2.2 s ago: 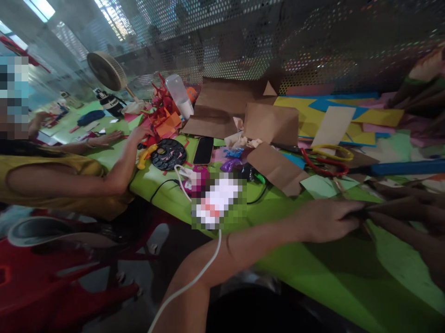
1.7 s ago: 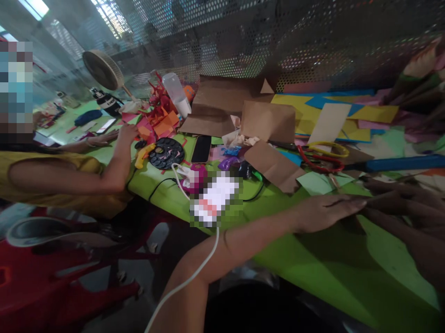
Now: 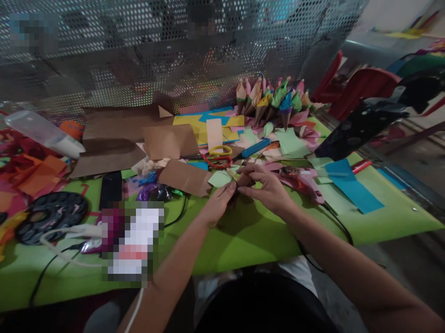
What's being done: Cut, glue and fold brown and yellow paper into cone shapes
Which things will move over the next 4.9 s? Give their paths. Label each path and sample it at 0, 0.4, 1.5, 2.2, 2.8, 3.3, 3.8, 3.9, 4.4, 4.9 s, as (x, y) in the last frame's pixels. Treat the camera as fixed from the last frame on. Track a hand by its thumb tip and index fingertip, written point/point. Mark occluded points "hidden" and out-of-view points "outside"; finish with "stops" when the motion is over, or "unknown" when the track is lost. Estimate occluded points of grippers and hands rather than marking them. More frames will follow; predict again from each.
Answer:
brown paper cone: (238, 190) (236, 190) (240, 190) (239, 186) (243, 180) (241, 179) (242, 175) (243, 175) (238, 182) (237, 193)
left hand: (240, 182)/(247, 182) (237, 183)/(245, 182) (240, 183)/(248, 184) (239, 183)/(241, 190) (239, 185)/(238, 189) (239, 185)/(244, 187) (238, 187)/(241, 174) (239, 186)/(241, 173) (234, 179)/(239, 173) (237, 181)/(236, 182)
right hand: (237, 188)/(242, 190) (240, 184)/(245, 189) (236, 190)/(239, 190) (240, 183)/(244, 184) (244, 177)/(248, 183) (244, 176)/(245, 184) (240, 181)/(242, 182) (240, 182)/(243, 182) (241, 180)/(241, 182) (236, 187)/(244, 182)

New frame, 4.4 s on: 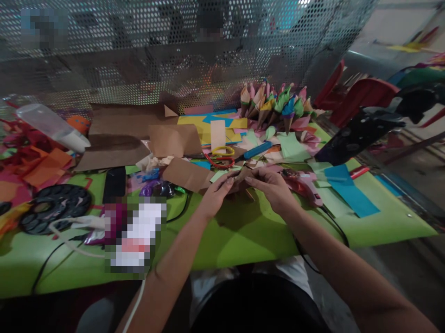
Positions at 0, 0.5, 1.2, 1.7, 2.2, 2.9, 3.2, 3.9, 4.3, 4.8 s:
brown paper cone: (240, 181) (238, 192) (244, 190) (230, 175) (228, 173) (226, 175) stops
pink hot glue gun: (305, 186) (305, 186) (305, 186) (305, 186) (308, 180) (314, 170) (294, 168) (277, 174) (279, 173) (287, 174)
left hand: (236, 178)/(241, 173) (238, 181)/(237, 182) (246, 192)/(237, 193) (232, 181)/(226, 183) (234, 183)/(224, 184) (231, 183)/(226, 178) (231, 184)/(226, 179) (235, 185)/(229, 181) (232, 185)/(228, 179) (232, 182)/(225, 180)
right hand: (243, 179)/(243, 181) (238, 185)/(246, 182) (244, 176)/(248, 173) (292, 179)/(290, 170) unknown

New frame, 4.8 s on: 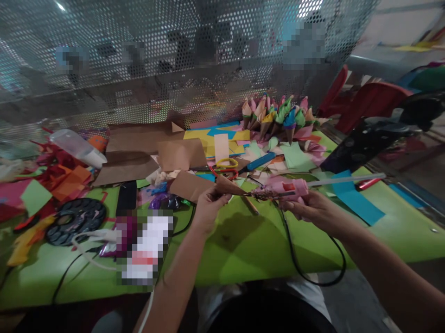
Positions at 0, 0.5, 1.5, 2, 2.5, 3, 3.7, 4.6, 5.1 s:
brown paper cone: (228, 187) (226, 186) (223, 183) (224, 183) (226, 186) (234, 188) (237, 189) stops
pink hot glue gun: (287, 190) (292, 189) (307, 180) (305, 186) (305, 193) stops
left hand: (235, 196)/(229, 193) (233, 195)/(226, 193) (229, 193)/(222, 191) (230, 193)/(222, 193) (232, 194)/(225, 193) (237, 196)/(231, 195) (243, 198)/(237, 196) (249, 202)/(243, 195) (244, 197)/(239, 194)
right hand: (280, 203)/(291, 213) (284, 203)/(293, 212) (301, 184)/(301, 199) (299, 190)/(318, 201) (287, 191)/(287, 188) (248, 196)/(249, 193) stops

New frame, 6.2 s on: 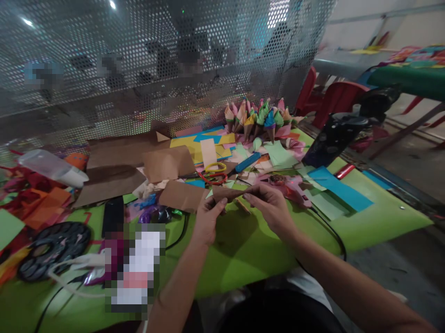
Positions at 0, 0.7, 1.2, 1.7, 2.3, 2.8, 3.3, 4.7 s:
left hand: (231, 199)/(227, 199) (232, 201)/(227, 201) (235, 202)/(230, 200) (236, 203)/(233, 200) (236, 204)/(237, 200) (237, 204)/(237, 199) (238, 204)/(237, 199) (232, 200)/(229, 200)
right hand: (244, 195)/(244, 197) (241, 197)/(243, 198) (240, 198)/(242, 198) (238, 201)/(240, 199) (238, 203)/(242, 200) (236, 203)/(241, 200) (235, 203)/(242, 201) (242, 197)/(242, 199)

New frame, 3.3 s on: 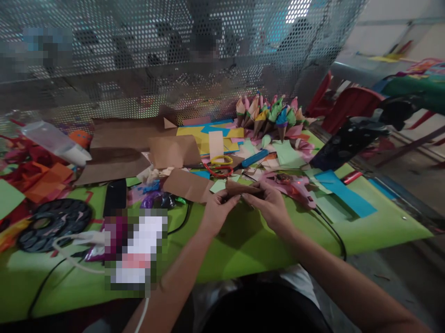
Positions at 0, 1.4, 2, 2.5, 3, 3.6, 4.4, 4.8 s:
brown paper cone: (238, 189) (235, 187) (235, 185) (235, 186) (231, 182) (221, 184) (229, 189) (232, 190)
left hand: (244, 197)/(243, 192) (239, 192)/(235, 192) (239, 192)/(234, 191) (234, 191)/(229, 192) (238, 195)/(222, 173) (226, 194)/(225, 184) (225, 195)/(233, 197) (229, 195)/(233, 196)
right hand: (241, 196)/(248, 194) (249, 190)/(248, 192) (252, 189)/(248, 190) (253, 189)/(250, 189) (250, 189)/(251, 189) (238, 209)/(237, 202) (229, 192)/(235, 192) (229, 201)/(233, 199)

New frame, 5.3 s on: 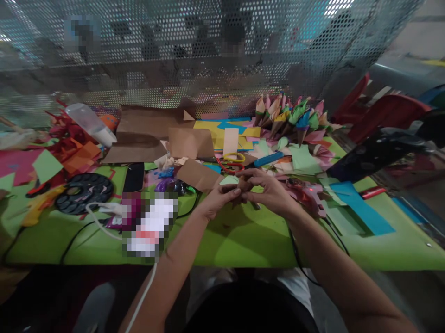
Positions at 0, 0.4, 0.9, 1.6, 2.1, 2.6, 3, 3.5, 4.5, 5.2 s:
brown paper cone: (243, 187) (243, 188) (244, 186) (245, 191) (246, 191) (246, 194) (248, 198) (246, 186) (239, 178) (239, 181)
pink hot glue gun: (308, 193) (308, 193) (308, 193) (308, 193) (308, 193) (308, 193) (308, 193) (308, 193) (314, 165) (284, 173)
left hand: (242, 190)/(243, 189) (241, 187)/(243, 187) (246, 194)/(241, 182) (241, 194)/(243, 190) (244, 193)/(244, 191) (242, 188)/(244, 180) (245, 194)/(240, 193) (240, 186)/(234, 185) (236, 183)/(228, 183) (236, 185)/(230, 185)
right hand: (239, 193)/(243, 196) (247, 180)/(252, 187) (246, 180)/(247, 187) (245, 182)/(246, 191) (245, 181)/(246, 191) (243, 183)/(248, 192) (240, 186)/(247, 195) (301, 185)/(299, 188) (314, 180)/(308, 169) (284, 181)/(278, 187)

